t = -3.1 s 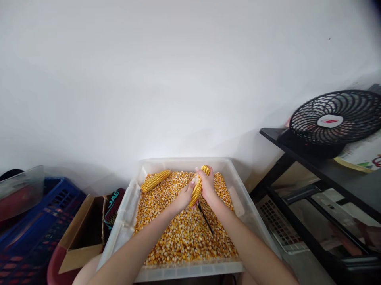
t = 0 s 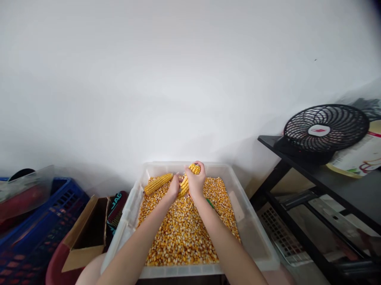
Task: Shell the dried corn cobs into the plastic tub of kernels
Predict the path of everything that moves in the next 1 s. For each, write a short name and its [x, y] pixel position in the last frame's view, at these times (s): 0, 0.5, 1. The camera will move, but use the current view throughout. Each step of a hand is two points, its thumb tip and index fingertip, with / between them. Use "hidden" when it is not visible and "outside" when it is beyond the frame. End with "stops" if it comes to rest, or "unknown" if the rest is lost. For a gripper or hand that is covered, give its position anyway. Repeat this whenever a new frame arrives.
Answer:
partly shelled dried corn cob: [188, 180] [186, 179] [183, 186]
right hand: [188, 167]/[194, 164] [185, 169]/[188, 171] [180, 171]/[182, 172]

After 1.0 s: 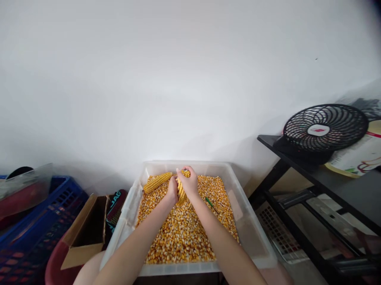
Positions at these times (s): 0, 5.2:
partly shelled dried corn cob: [182, 185] [172, 182]
right hand: [179, 170]/[181, 171] [181, 189]/[179, 186]

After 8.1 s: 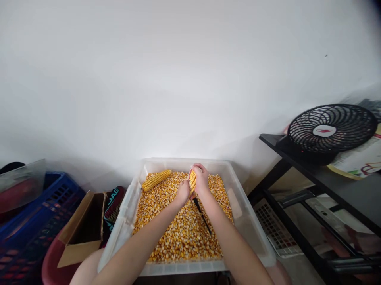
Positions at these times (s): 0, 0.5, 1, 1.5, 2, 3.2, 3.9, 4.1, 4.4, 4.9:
left hand: [189, 178]/[192, 184] [183, 174]/[189, 184] unknown
right hand: [193, 167]/[194, 168] [194, 167]/[195, 168] [190, 168]/[190, 169] [202, 166]/[202, 167] [199, 164]/[198, 166] [208, 161]/[205, 165] [197, 162]/[195, 167] [203, 163]/[199, 168] [204, 164]/[199, 169] [202, 162]/[196, 169]

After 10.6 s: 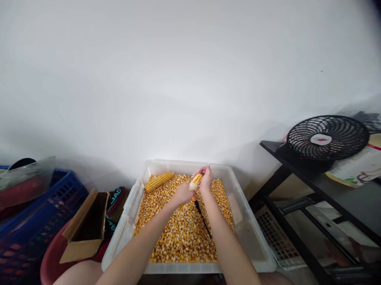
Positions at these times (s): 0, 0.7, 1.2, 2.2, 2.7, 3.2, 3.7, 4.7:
left hand: [192, 194]/[195, 194] [192, 194]/[192, 192] [193, 193]/[193, 193] [189, 191]/[188, 189] [196, 196]/[197, 195] [193, 191]/[191, 191] [191, 194]/[188, 195] [190, 194]/[187, 195]
right hand: [210, 166]/[203, 172] [211, 167]/[204, 173] [206, 165]/[200, 171] [213, 177]/[205, 176] [203, 170]/[196, 176] [198, 167]/[191, 171] [193, 172]/[190, 176] [193, 167]/[188, 171]

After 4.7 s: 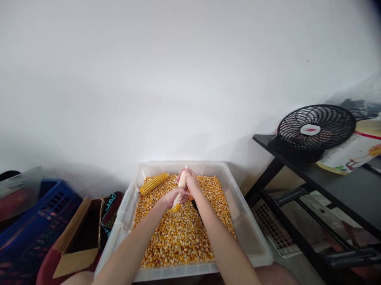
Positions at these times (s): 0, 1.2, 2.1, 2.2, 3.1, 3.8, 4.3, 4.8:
partly shelled dried corn cob: [180, 191] [173, 186] [169, 185] [169, 186] [188, 178] [193, 176] [195, 177] [188, 184]
left hand: [185, 194]/[182, 196] [179, 186]/[177, 190] [174, 182]/[176, 186] [175, 182]/[177, 188] [189, 182]/[190, 186] [191, 184]/[190, 187] [197, 189]/[194, 192] [184, 178]/[187, 189]
right hand: [187, 167]/[182, 172] [178, 174]/[176, 168] [176, 173]/[171, 177] [179, 171]/[172, 175] unknown

